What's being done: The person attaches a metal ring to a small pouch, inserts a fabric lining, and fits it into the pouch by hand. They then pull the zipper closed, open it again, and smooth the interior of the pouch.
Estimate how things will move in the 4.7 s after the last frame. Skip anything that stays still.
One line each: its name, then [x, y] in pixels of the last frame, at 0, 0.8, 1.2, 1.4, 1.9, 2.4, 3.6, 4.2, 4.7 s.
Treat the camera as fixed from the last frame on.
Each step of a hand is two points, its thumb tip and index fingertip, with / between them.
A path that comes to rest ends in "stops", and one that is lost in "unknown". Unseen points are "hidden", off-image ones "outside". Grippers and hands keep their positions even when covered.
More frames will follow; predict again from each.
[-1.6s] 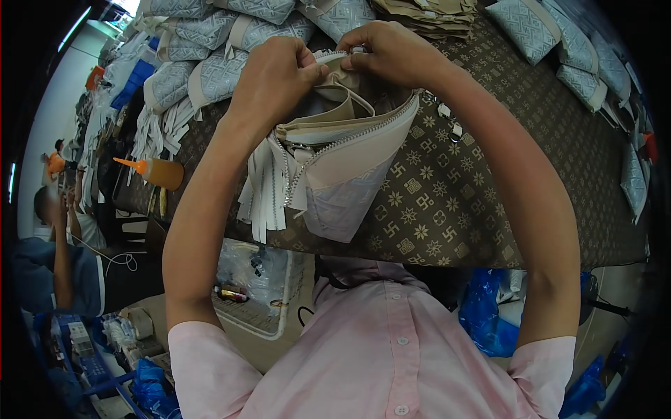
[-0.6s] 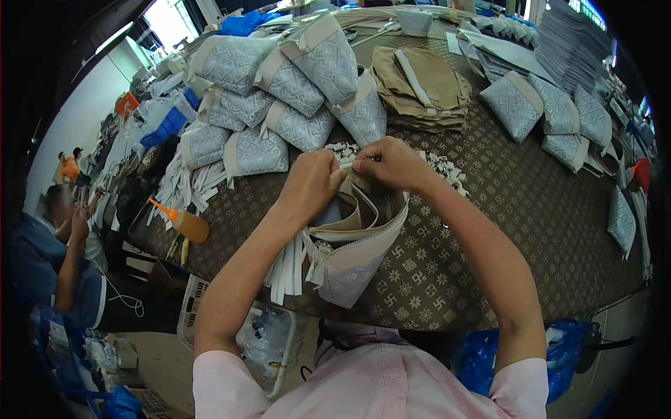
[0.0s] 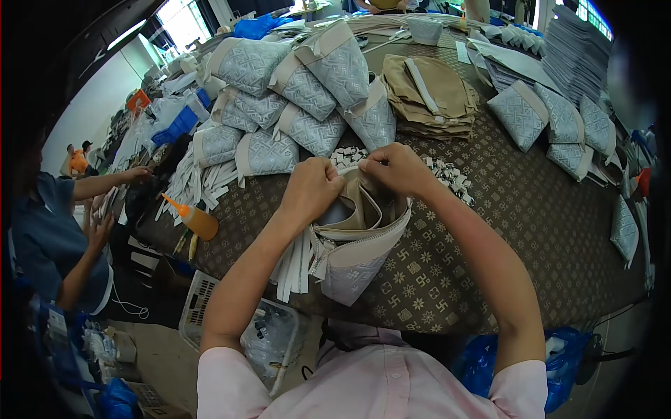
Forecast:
grey patterned zipper pouch with tan lining: [359, 239] [355, 245] [352, 241] [353, 242] [353, 243] [353, 242] [355, 244] [407, 229] [412, 227]
left hand: [343, 182]/[330, 182] [335, 183]/[325, 183] [333, 183]/[325, 184] [335, 183]/[326, 183] [332, 182]/[325, 186] [334, 186]/[323, 175] [322, 192]/[317, 191] [395, 210]/[382, 204] [405, 274]/[390, 266]
right hand: [365, 168]/[371, 171] [357, 172]/[363, 172] [356, 174]/[362, 176] [355, 177]/[361, 179] [352, 176]/[359, 175] [346, 180]/[354, 175] [340, 183]/[343, 177] [406, 171]/[398, 156] [433, 264]/[433, 245]

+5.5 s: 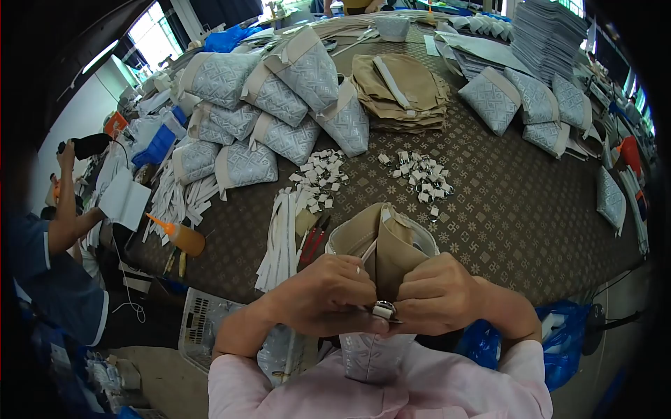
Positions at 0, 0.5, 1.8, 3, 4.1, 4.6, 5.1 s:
grey patterned zipper pouch with tan lining: [380, 283] [386, 282] [369, 327] [343, 267] [344, 212] stops
left hand: [379, 328]/[338, 307] [384, 324]/[344, 304] [393, 328]/[376, 307] [369, 334]/[363, 320] [364, 276]/[354, 264] [363, 272]/[355, 262] [353, 270]/[350, 264]
right hand: [391, 325]/[402, 313] [404, 317]/[407, 304] [390, 334]/[408, 303] [384, 339]/[392, 314] [366, 272]/[366, 259] [375, 267]/[351, 225] [377, 265]/[349, 219]

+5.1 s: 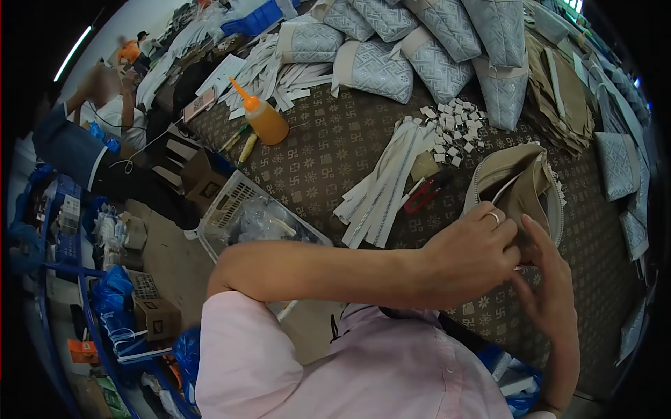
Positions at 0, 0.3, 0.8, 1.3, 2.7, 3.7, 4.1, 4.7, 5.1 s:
grey patterned zipper pouch with tan lining: [516, 199] [504, 194] [507, 196] [527, 215] [504, 233] [497, 240] [496, 239] [495, 231] [501, 231]
left hand: [489, 271]/[491, 263] [480, 268]/[480, 262] [485, 271]/[489, 265] [495, 273]/[511, 258] [519, 169]/[505, 160] [510, 167]/[500, 164] [516, 166]/[509, 155] [524, 159]/[521, 149] [520, 156]/[518, 147]
right hand: [508, 278]/[522, 218] [504, 268]/[512, 207] [514, 266]/[516, 209] [516, 265]/[531, 220] [538, 173]/[541, 177] [534, 180]/[542, 189] [532, 162]/[542, 171] [542, 160]/[546, 167] [540, 163]/[543, 170]

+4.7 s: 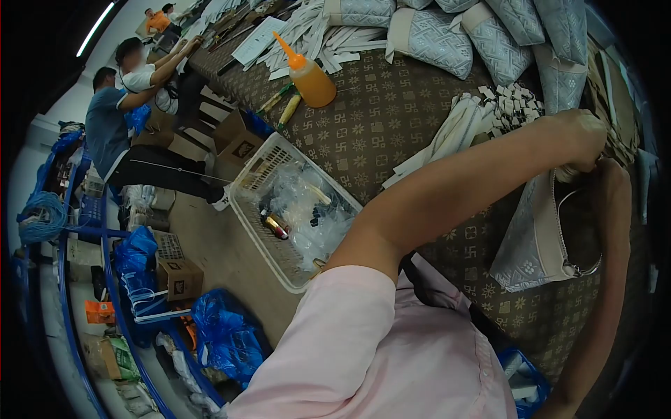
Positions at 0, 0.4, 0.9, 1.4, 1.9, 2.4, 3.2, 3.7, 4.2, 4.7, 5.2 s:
grey patterned zipper pouch with tan lining: [545, 230] [553, 232] [550, 230] [552, 236] [558, 246] [560, 255] [550, 245] [550, 246] [550, 238] [559, 243] [558, 243]
left hand: [584, 161]/[580, 150] [581, 158]/[579, 148] [582, 165]/[581, 153] [589, 173]/[583, 154] [604, 179]/[597, 161] [589, 192]/[578, 174] [593, 190]/[579, 173] [597, 203]/[595, 180] [594, 180]/[595, 162] [595, 184]/[602, 162] [597, 192]/[591, 177]
right hand: [598, 166]/[601, 174] [598, 169]/[599, 178] [600, 180]/[597, 180] [599, 186]/[600, 193] [592, 198]/[593, 196] [594, 200]/[596, 200] [586, 188]/[588, 191] [586, 183]/[588, 188] unknown

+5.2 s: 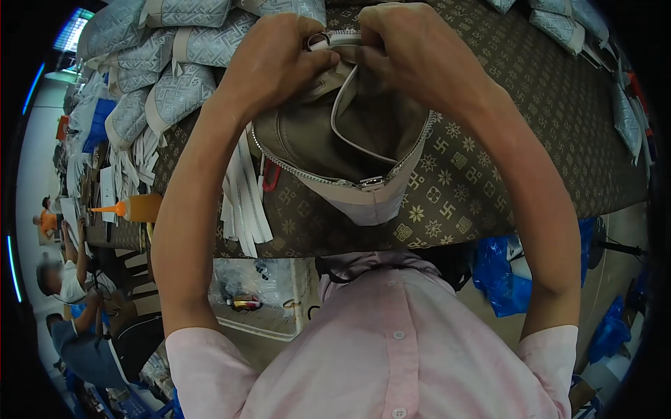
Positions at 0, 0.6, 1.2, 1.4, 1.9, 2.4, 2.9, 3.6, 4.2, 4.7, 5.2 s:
grey patterned zipper pouch with tan lining: [351, 149] [352, 145] [355, 140] [356, 139] [359, 137] [359, 138] [360, 134] [357, 141] [335, 149] [325, 151] [325, 151]
left hand: [341, 56]/[324, 52] [336, 53]/[323, 50] [335, 55]/[321, 59] [338, 49]/[324, 49] [339, 45]/[321, 45] [338, 48]/[318, 51] [337, 52]/[320, 52] [306, 45]/[311, 57] [276, 57]/[267, 78] [296, 68]/[276, 60] [293, 79]/[271, 79]
right hand: [373, 53]/[390, 48] [372, 46]/[384, 40] [367, 42]/[386, 38] [368, 41]/[384, 38] [378, 37]/[387, 37] [372, 37]/[384, 37] [356, 35]/[349, 9] [339, 43]/[332, 18] [324, 63]/[343, 53] [318, 52]/[343, 45] [320, 49]/[338, 46]

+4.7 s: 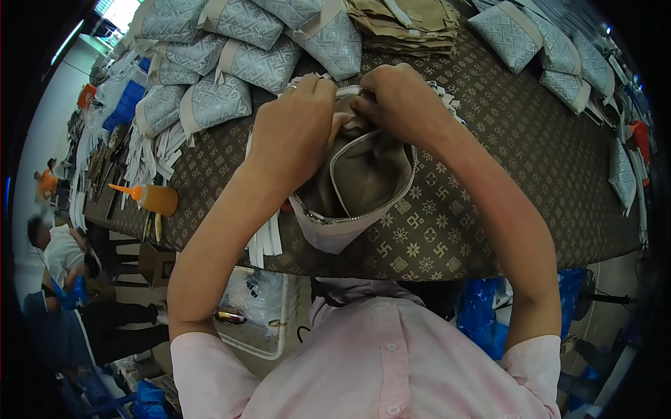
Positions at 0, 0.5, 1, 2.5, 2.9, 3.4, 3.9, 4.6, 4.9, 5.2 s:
grey patterned zipper pouch with tan lining: [349, 183] [348, 183] [345, 183] [345, 169] [343, 167] [347, 160] [402, 144] [426, 138] [437, 139] [430, 138]
left hand: [340, 111]/[325, 100] [334, 119]/[316, 114] [342, 122]/[319, 117] [346, 97]/[319, 101] [340, 98]/[318, 100] [346, 101]/[328, 101] [430, 123]/[424, 93] [417, 190]/[418, 173] [405, 184]/[402, 177] [397, 172]/[389, 170]
right hand: [357, 100]/[377, 98] [360, 98]/[374, 98] [358, 95]/[372, 91] [368, 91]/[376, 85] [363, 88]/[372, 83] [368, 90]/[374, 83] [439, 122]/[425, 79] [452, 192]/[452, 175] [440, 193]/[446, 174] [436, 185]/[441, 170]

